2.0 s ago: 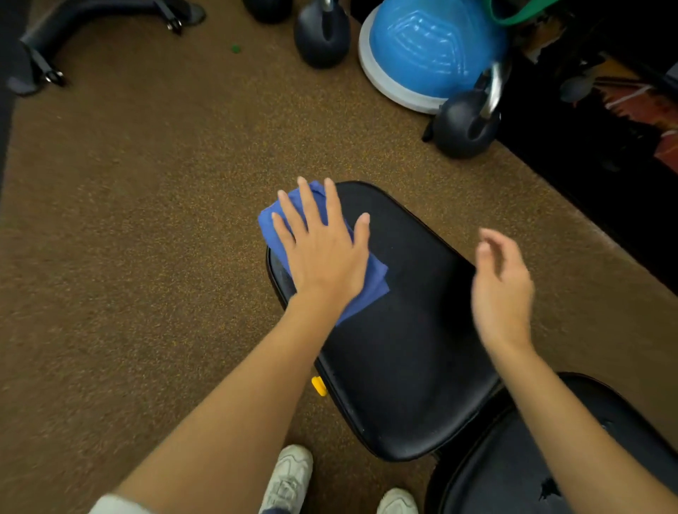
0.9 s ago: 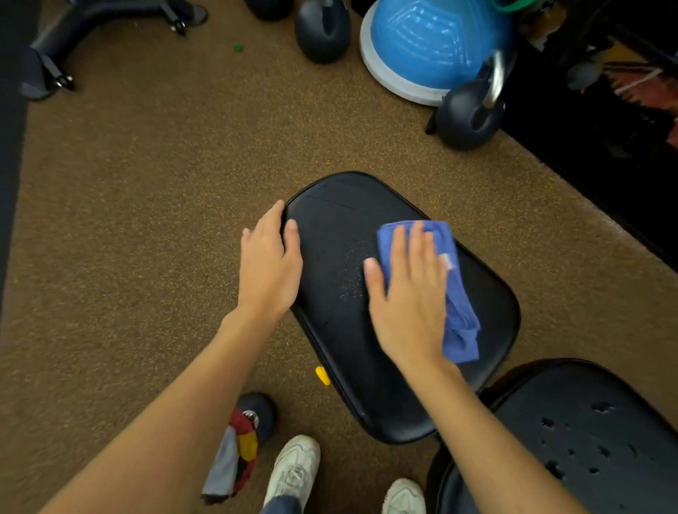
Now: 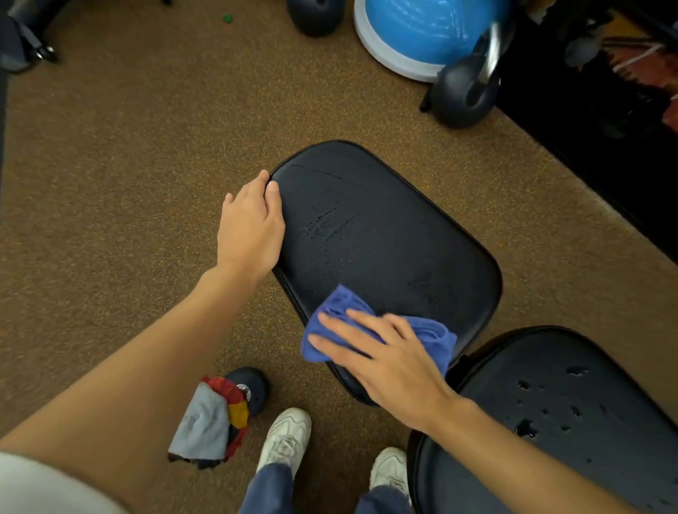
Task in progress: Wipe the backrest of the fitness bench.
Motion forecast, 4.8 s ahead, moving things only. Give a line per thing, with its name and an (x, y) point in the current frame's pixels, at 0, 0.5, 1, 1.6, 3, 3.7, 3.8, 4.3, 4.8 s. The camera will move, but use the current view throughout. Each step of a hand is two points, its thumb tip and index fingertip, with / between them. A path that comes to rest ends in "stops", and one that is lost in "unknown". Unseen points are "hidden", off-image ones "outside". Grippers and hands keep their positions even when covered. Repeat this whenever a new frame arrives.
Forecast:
blue cleaning cloth: (376, 334) (427, 265) (460, 287) (498, 295) (400, 196) (382, 204) (372, 183) (377, 180) (351, 213)
left hand: (270, 184)/(263, 169) (273, 186)/(263, 169) (275, 186)/(262, 169) (275, 186)/(262, 169) (257, 183)/(265, 172) (231, 158)/(271, 179) (225, 160)/(265, 182) (208, 176)/(246, 191) (207, 186)/(241, 197)
right hand: (355, 354)/(316, 331) (386, 257)/(380, 227) (437, 295)/(419, 267) (481, 277)/(476, 248) (380, 204)/(357, 192) (357, 223)/(337, 205) (341, 185)/(325, 166) (349, 150)/(337, 132) (334, 223)/(304, 205)

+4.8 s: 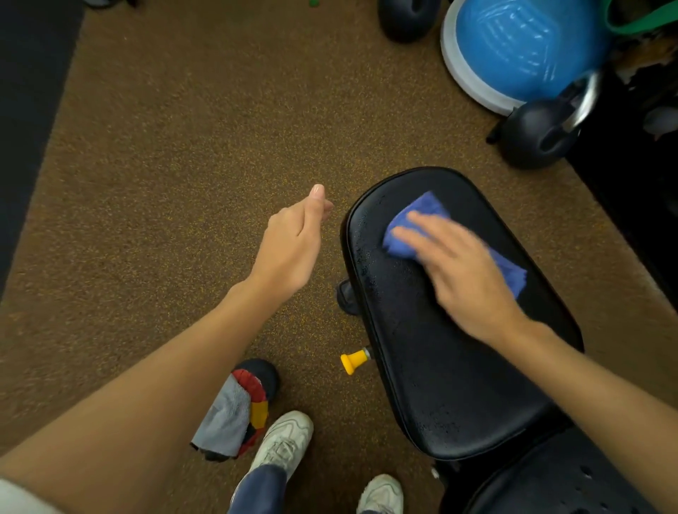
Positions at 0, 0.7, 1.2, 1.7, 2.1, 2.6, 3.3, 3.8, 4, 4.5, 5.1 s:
blue cleaning cloth: (450, 250) (463, 273) (427, 315) (426, 303) (459, 287) (483, 383) (510, 358) (497, 400) (456, 404) (537, 373) (545, 361)
left hand: (317, 189)/(336, 204) (358, 194)/(356, 222) (350, 165)/(368, 198) (349, 169)/(364, 196) (362, 184)/(376, 204) (355, 181)/(365, 196) (358, 194)/(361, 225) (357, 196)/(363, 221) (357, 199)/(355, 224) (359, 201)/(358, 225) (354, 201)/(373, 227)
right hand: (427, 255)/(401, 228) (448, 282)/(412, 259) (412, 336)/(370, 331) (412, 317)/(370, 311) (423, 299)/(400, 272) (462, 401)/(425, 388) (482, 368)/(459, 334) (467, 390)/(473, 349) (429, 425)/(410, 381) (523, 347)/(549, 324) (573, 328)/(588, 316)

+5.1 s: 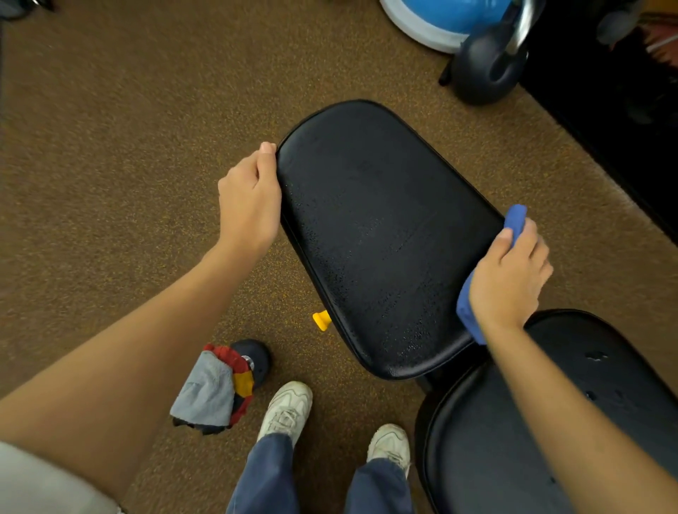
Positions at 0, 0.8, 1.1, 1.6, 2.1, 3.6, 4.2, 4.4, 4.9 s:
blue cleaning cloth: (493, 273) (352, 131) (316, 181) (374, 310) (449, 351) (495, 206) (341, 133) (319, 181) (396, 313)
left hand: (264, 145)/(286, 167) (193, 151)/(232, 166) (187, 122)/(230, 146) (260, 126)/(288, 149) (271, 136)/(286, 152) (262, 147)/(284, 149) (198, 143)/(249, 171) (205, 135)/(256, 165) (269, 138)/(291, 159)
right hand: (510, 234)/(527, 222) (278, 101)/(296, 122) (243, 207)/(260, 205) (317, 356)/(329, 348) (427, 403)/(424, 404) (469, 188)/(467, 153) (278, 142)/(273, 137) (272, 216)/(258, 204) (369, 361)/(340, 351)

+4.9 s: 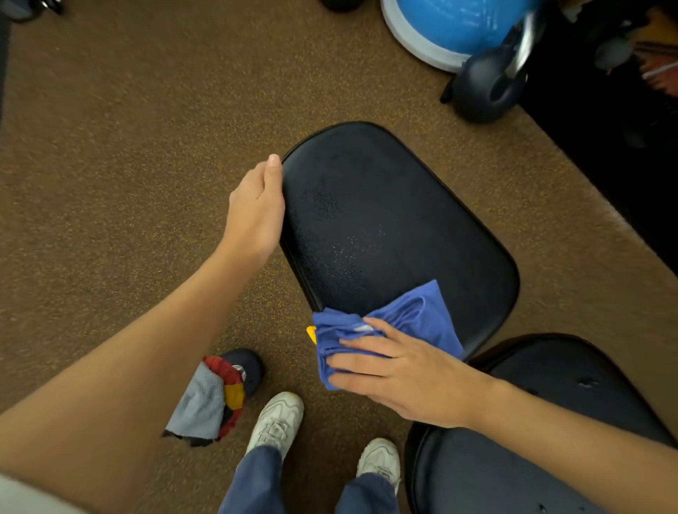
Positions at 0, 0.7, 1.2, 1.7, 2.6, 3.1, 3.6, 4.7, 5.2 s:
blue cleaning cloth: (390, 334) (493, 242) (372, 295) (440, 207) (503, 262) (477, 335) (490, 291) (306, 212) (377, 350)
left hand: (270, 157)/(292, 177) (272, 161)/(288, 170) (268, 160)/(286, 171) (268, 158)/(290, 185) (271, 160)/(290, 179) (270, 163)/(289, 175) (267, 162)/(294, 168) (203, 132)/(246, 154) (276, 164)/(278, 158)
right hand: (362, 382)/(333, 370) (457, 217)/(463, 185) (320, 328)/(303, 288) (401, 215)/(390, 182) (495, 257)/(504, 230) (449, 334)/(466, 315) (456, 260)/(496, 246) (251, 293)/(269, 280) (349, 449)/(365, 438)

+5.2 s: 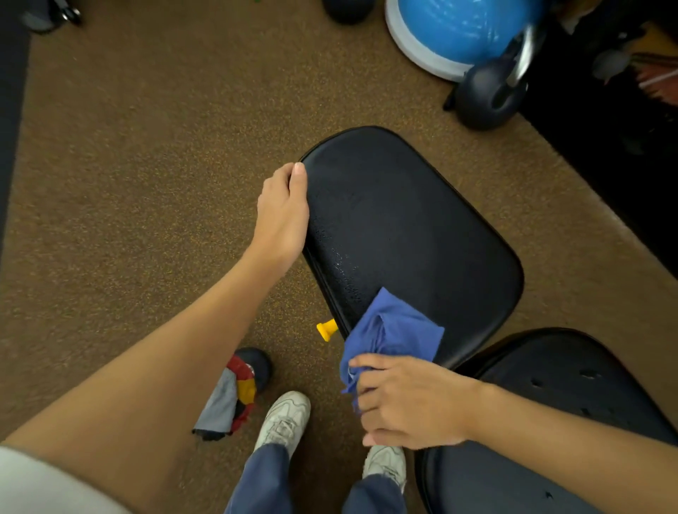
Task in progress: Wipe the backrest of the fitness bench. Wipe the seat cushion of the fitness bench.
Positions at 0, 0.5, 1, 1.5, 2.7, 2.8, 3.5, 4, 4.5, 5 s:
blue cleaning cloth: (388, 341) (407, 361) (454, 324) (473, 299) (355, 231) (358, 223) (348, 265) (479, 255) (445, 329) (555, 451)
left hand: (296, 165)/(295, 160) (300, 169)/(291, 162) (305, 175)/(290, 161) (297, 168)/(301, 169) (265, 136)/(298, 168) (262, 137)/(297, 167) (252, 132)/(289, 159) (261, 141)/(294, 169) (318, 184)/(320, 178) (508, 336)/(498, 314)
right hand: (363, 433)/(377, 425) (397, 355)/(405, 323) (445, 273)/(484, 259) (451, 269)/(489, 248) (303, 245)/(288, 214) (312, 244)/(293, 218) (304, 288)/(284, 264) (443, 249)/(438, 221) (421, 338)/(446, 310) (582, 432)/(590, 393)

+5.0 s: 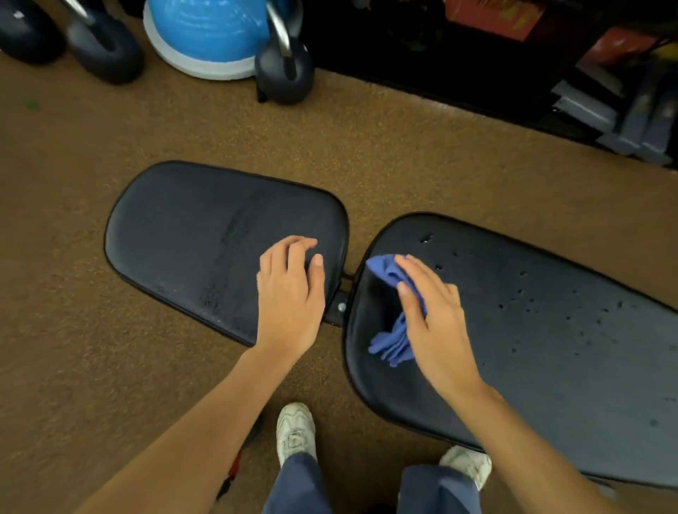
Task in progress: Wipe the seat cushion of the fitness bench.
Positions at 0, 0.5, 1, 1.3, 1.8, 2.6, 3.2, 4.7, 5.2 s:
blue cleaning cloth: (396, 309) (634, 350) (582, 296) (452, 258) (374, 300) outside (586, 297) (485, 375) outside
left hand: (318, 256)/(315, 244) (415, 276)/(389, 246) (382, 252)/(381, 236) (362, 239)/(367, 226) (327, 239)/(336, 228) (435, 315)/(415, 286) (455, 312)/(439, 281) (412, 318)/(381, 297) (406, 321)/(383, 298)
right hand: (403, 285)/(396, 255) (627, 326)/(646, 306) (570, 279)/(601, 273) (435, 240)/(456, 219) (365, 300)/(352, 274) outside (582, 292)/(597, 264) (483, 394)/(477, 343) (677, 411)/outside

